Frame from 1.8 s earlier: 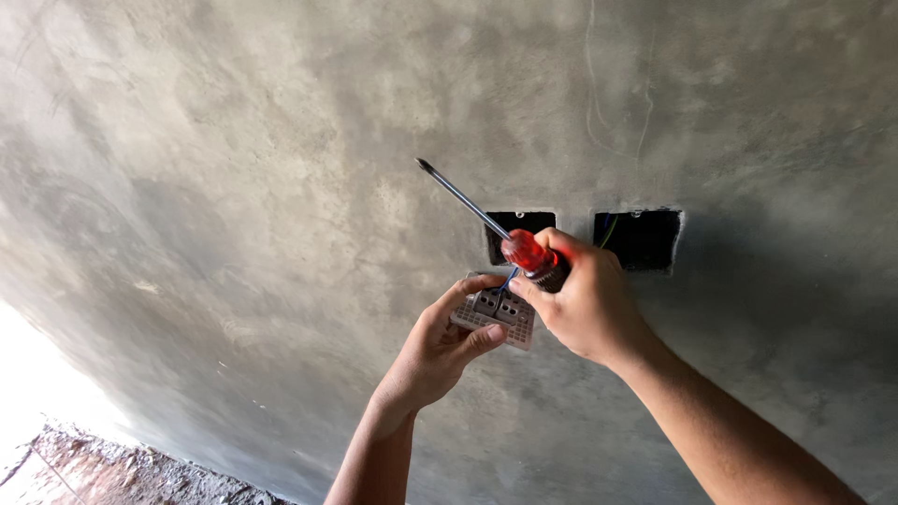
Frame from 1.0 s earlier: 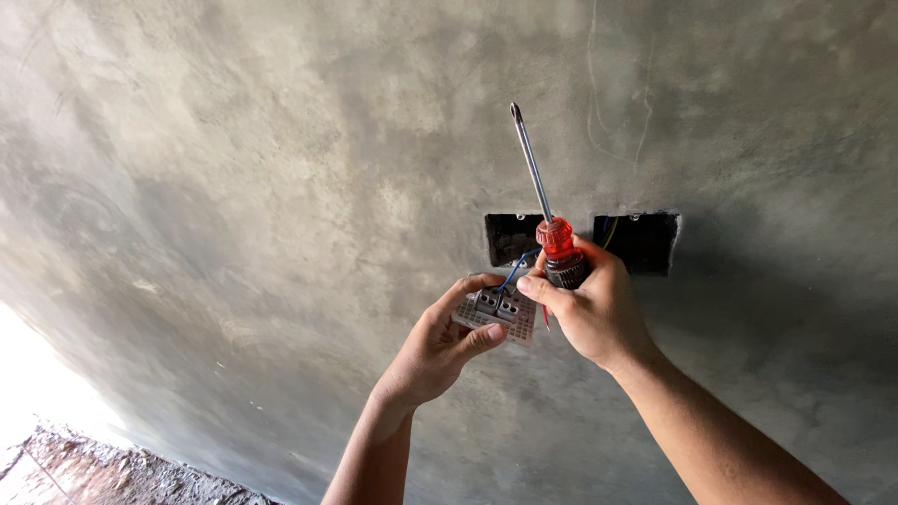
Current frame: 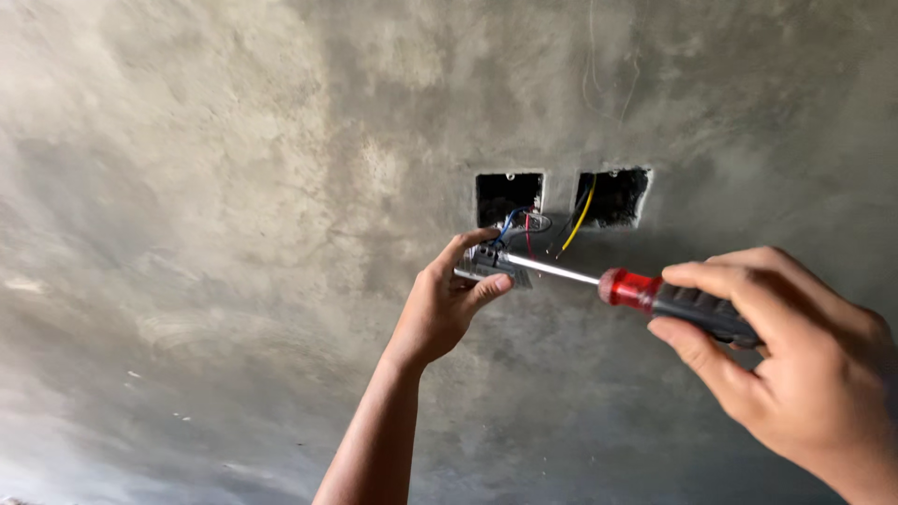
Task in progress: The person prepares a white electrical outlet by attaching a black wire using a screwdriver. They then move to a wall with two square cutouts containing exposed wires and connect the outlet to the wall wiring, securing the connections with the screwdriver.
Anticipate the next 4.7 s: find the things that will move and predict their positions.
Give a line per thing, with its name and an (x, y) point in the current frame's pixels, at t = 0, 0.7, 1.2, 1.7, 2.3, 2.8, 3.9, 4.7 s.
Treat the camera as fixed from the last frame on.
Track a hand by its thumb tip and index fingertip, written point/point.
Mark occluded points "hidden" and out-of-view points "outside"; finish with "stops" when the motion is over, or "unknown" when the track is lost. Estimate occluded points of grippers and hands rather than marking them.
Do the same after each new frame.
red and black handled screwdriver: (629, 289) (591, 327) (551, 320) (556, 318) (576, 308) (580, 219) (510, 210) (509, 210)
right hand: (658, 319)/(684, 270) (606, 382)/(620, 333) (568, 396)/(563, 323) (583, 373)/(566, 328) (620, 335)/(597, 291) (568, 245)/(592, 219) (515, 246)/(522, 220) (516, 241)/(521, 215)

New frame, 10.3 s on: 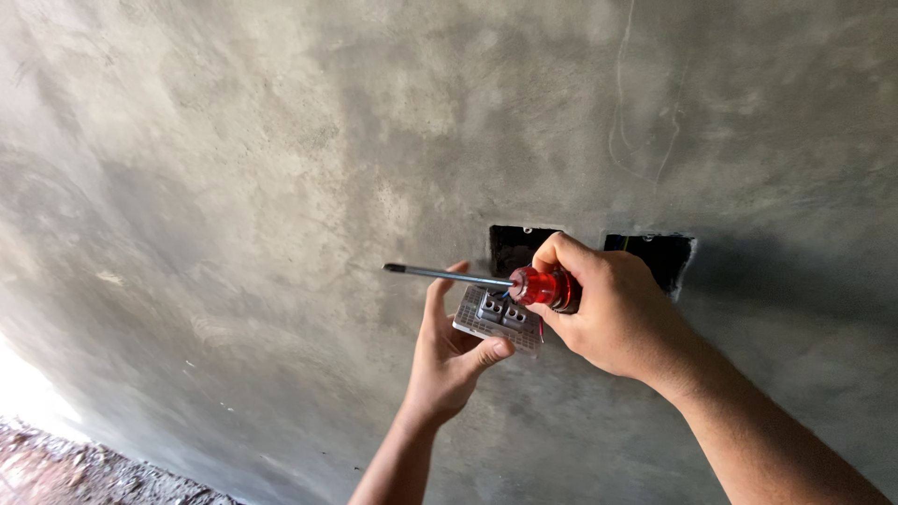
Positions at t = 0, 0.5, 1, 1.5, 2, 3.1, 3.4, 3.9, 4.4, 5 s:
red and black handled screwdriver: (515, 283) (559, 261) (622, 330) (633, 356) (591, 342) (520, 461) (522, 459) (505, 459) (500, 438) (471, 444)
white electrical outlet: (500, 317) (508, 323) (497, 322) (523, 345) (514, 335) (521, 337) (517, 338) (513, 333) stops
left hand: (507, 348)/(463, 265) (502, 338)/(497, 280) (497, 328)/(500, 271) (516, 332)/(547, 304) (523, 356)/(534, 302) (525, 349)/(533, 306) (516, 344)/(530, 308) (512, 338)/(527, 302) stops
right hand: (527, 304)/(537, 276) (542, 284)/(569, 263) (596, 381)/(630, 345) (559, 390)/(621, 373) (523, 369)/(576, 351) outside/(522, 479) outside/(553, 459) outside/(556, 482) outside/(537, 475) outside/(481, 467)

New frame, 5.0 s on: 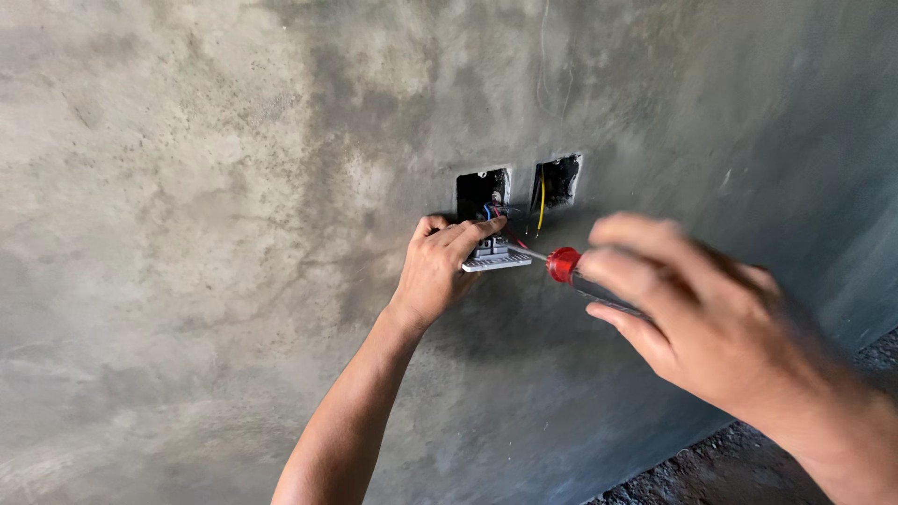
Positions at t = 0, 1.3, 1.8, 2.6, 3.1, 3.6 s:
red and black handled screwdriver: (572, 268) (560, 267) (540, 261) (661, 187) (484, 225) (472, 243)
white electrical outlet: (495, 254) (489, 254) (482, 247) (490, 251) (490, 273) (485, 282)
left hand: (491, 260)/(500, 223) (484, 257)/(497, 217) (482, 252)/(489, 209) (484, 258)/(480, 207) (479, 281)/(482, 244) (480, 285)/(480, 251)
right hand: (586, 327)/(597, 260) (601, 302)/(576, 271) (572, 301)/(557, 261) (662, 233)/(649, 192) (518, 240)/(516, 207) (508, 245)/(497, 220)

